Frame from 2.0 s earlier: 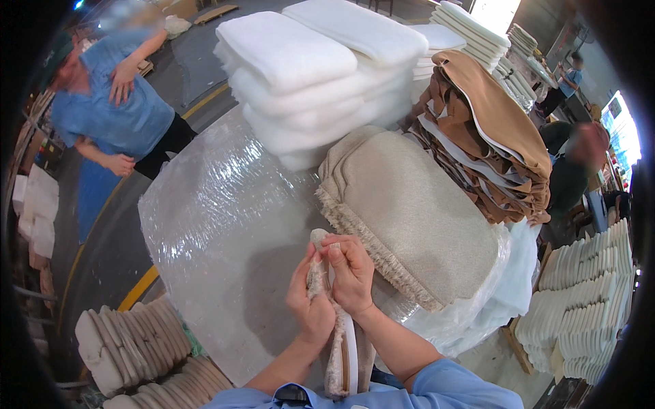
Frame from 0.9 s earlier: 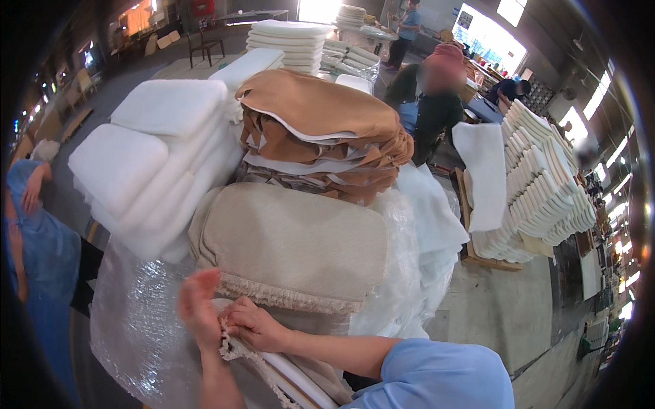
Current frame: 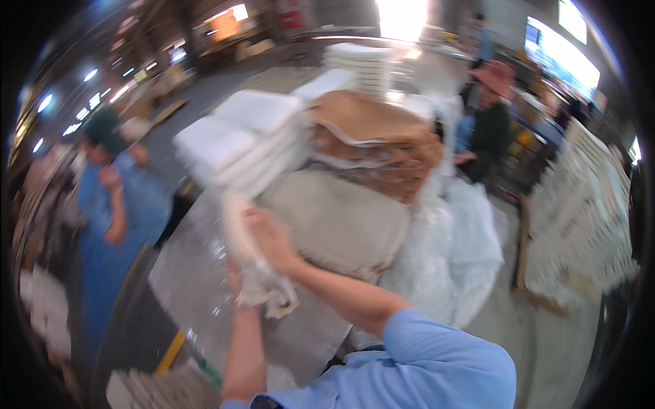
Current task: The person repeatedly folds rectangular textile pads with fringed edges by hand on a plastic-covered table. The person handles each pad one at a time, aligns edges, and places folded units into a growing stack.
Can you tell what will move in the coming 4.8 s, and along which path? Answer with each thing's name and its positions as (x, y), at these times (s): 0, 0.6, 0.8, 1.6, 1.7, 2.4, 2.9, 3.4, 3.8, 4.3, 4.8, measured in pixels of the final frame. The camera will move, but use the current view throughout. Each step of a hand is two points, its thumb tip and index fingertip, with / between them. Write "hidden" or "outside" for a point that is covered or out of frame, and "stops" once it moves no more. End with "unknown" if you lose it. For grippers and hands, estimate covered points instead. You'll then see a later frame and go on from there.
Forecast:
beige fabric-covered pad with fringed edge: (251, 256) (250, 252) (247, 244) (237, 317) (242, 328) (295, 340) (310, 346) (312, 342) (323, 338) (324, 337) (327, 329)
left hand: (222, 255)/(236, 237) (228, 253)/(230, 229) (236, 259)/(233, 232) (185, 330)/(183, 314) (183, 330)/(188, 310) (265, 321)/(263, 294) (291, 315)/(278, 301) (292, 302)/(304, 302) (325, 296)/(316, 300) (335, 292)/(326, 304) (328, 287)/(317, 301)
right hand: (248, 222)/(243, 213) (241, 205)/(236, 196) (246, 215)/(243, 196) (283, 327)/(263, 290) (294, 348)/(271, 309) (303, 314)/(283, 270) (317, 284)/(294, 290) (309, 273)/(318, 289) (326, 265)/(329, 284) (330, 262)/(332, 279) (338, 255)/(337, 276)

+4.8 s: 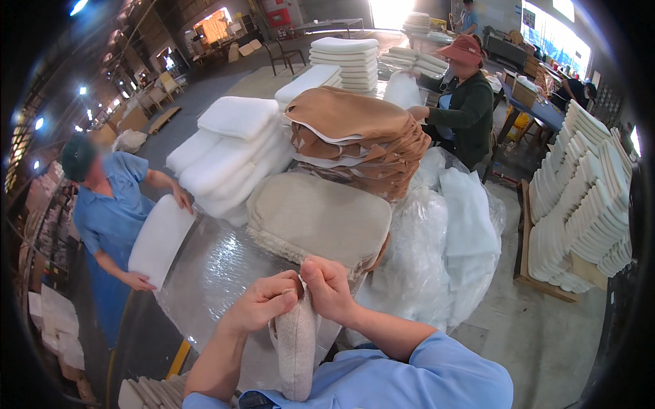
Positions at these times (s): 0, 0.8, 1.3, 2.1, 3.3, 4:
beige fabric-covered pad with fringed edge: (295, 337) (283, 348) (294, 331) (282, 295) (277, 357) (293, 376)
left hand: (294, 296)/(287, 309) (269, 299)/(283, 313) (281, 361)/(270, 332) (239, 288)/(247, 274) (251, 388)/(239, 368) (276, 388)/(275, 375)
right hand: (304, 263)/(307, 283) (282, 294)/(292, 294) (288, 324)/(298, 312) (305, 331)/(296, 288) (315, 357)/(307, 338) (314, 364)/(319, 345)

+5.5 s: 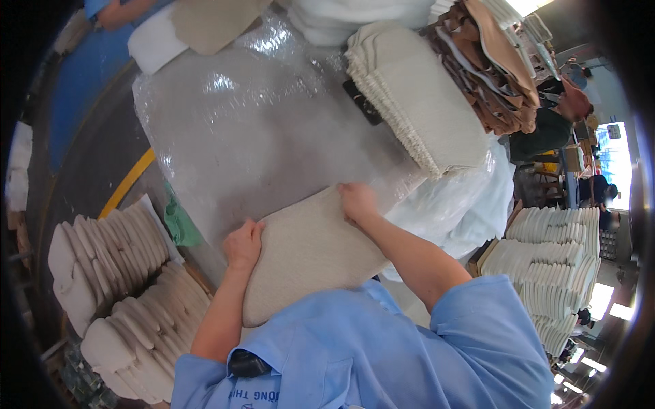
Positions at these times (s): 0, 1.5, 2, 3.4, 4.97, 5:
beige fabric-covered pad with fringed edge: (310, 254) (305, 220) (334, 204) (329, 206) (331, 212) (332, 211)
left hand: (260, 224)/(252, 231) (219, 263)/(209, 246) (288, 284)/(266, 247) (313, 299)/(302, 263) (349, 101)/(348, 104) (347, 99)/(346, 104)
right hand: (341, 186)/(341, 191) (372, 168)/(372, 156) (413, 120)/(389, 105) (360, 109)/(355, 104) (359, 118)/(357, 116) (359, 121)/(358, 119)

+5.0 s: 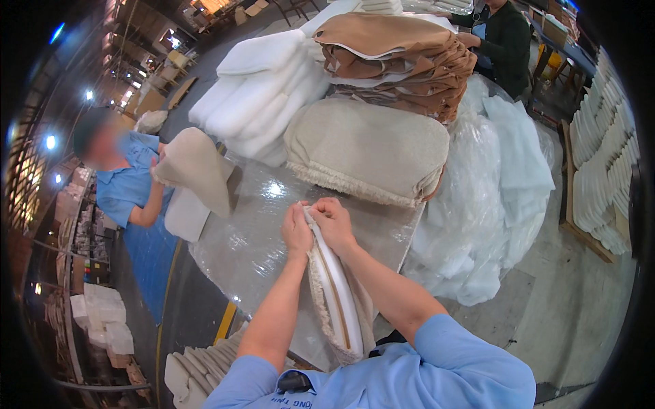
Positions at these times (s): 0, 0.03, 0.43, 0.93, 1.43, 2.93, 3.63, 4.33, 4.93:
beige fabric-covered pad with fringed edge: (336, 286) (335, 285) (334, 283) (340, 284) (340, 269) (358, 265) (359, 267) (320, 275) (330, 278)
left hand: (296, 205)/(305, 203) (295, 204)/(304, 203) (289, 201)/(304, 202) (305, 198)/(316, 196) (276, 225)/(284, 221) (262, 314)/(256, 315) (325, 337)/(328, 332) (273, 322)/(259, 317) (311, 323)/(291, 311)
right hand: (311, 210)/(311, 209) (312, 213)/(312, 212) (319, 201)/(321, 203) (315, 205)/(315, 202) (311, 228)/(319, 185) (317, 225)/(324, 188) (340, 213)/(357, 179) (370, 243)/(374, 225) (326, 259)/(314, 240)

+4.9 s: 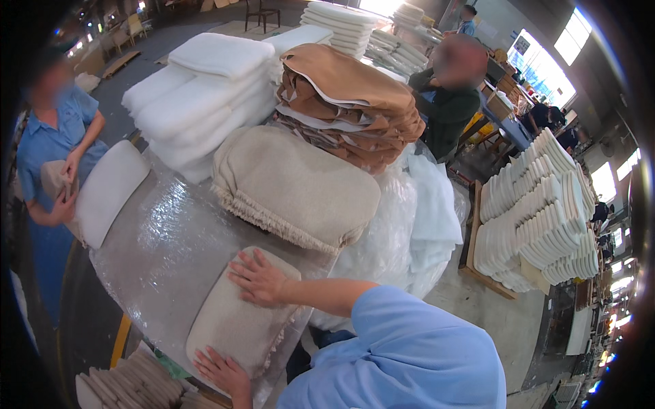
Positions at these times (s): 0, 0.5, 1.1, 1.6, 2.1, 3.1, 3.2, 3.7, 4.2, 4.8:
left hand: (226, 359)/(204, 346) (253, 357)/(229, 342) (199, 370)/(199, 367) (201, 367)/(202, 360) (220, 360)/(191, 360) (263, 357)/(238, 344) (258, 357)/(234, 343) (272, 338)/(241, 322) (265, 351)/(255, 326) (275, 340)/(267, 319)
right hand: (241, 296)/(229, 274) (241, 296)/(228, 274) (239, 293)/(227, 272) (230, 364)/(208, 347) (249, 311)/(236, 291) (269, 335)/(254, 310) (268, 324)/(253, 299) (264, 314)/(246, 291) (294, 303)/(278, 286) (286, 342)/(269, 331)

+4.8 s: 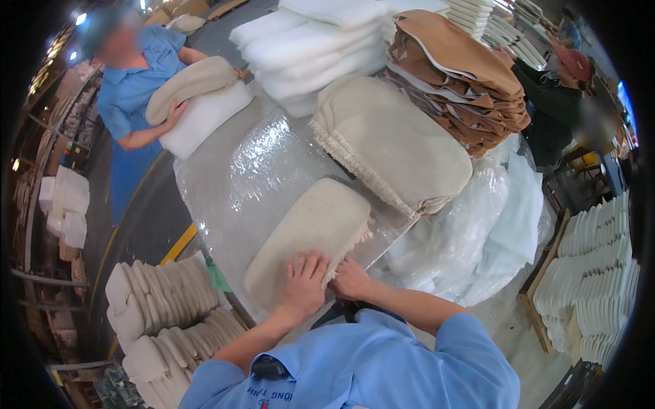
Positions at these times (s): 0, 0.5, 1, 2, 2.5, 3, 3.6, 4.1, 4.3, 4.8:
beige fabric-covered pad with fringed edge: (307, 243) (319, 240) (322, 243) (325, 239) (326, 242) (324, 240) (327, 244) (324, 245) stops
small white scrap: hidden hidden hidden hidden hidden hidden hidden (376, 265) (425, 295) (413, 274)
left hand: (323, 281)/(324, 257) (345, 261)/(345, 240) (328, 177)/(326, 168) (334, 170)/(328, 172) (333, 172)/(329, 177) (333, 173)/(328, 178) (334, 173)/(328, 179) (338, 181)/(333, 171) (346, 213)/(347, 188) (352, 216)/(354, 191)
right hand: (332, 288)/(322, 272) (345, 222)/(327, 223) (349, 223)/(324, 225) (340, 230)/(322, 230) (338, 234)/(324, 234) (339, 236)/(327, 234) (339, 238)/(331, 233) (383, 272)/(382, 268) (420, 283)/(421, 282) (408, 265)/(408, 262)

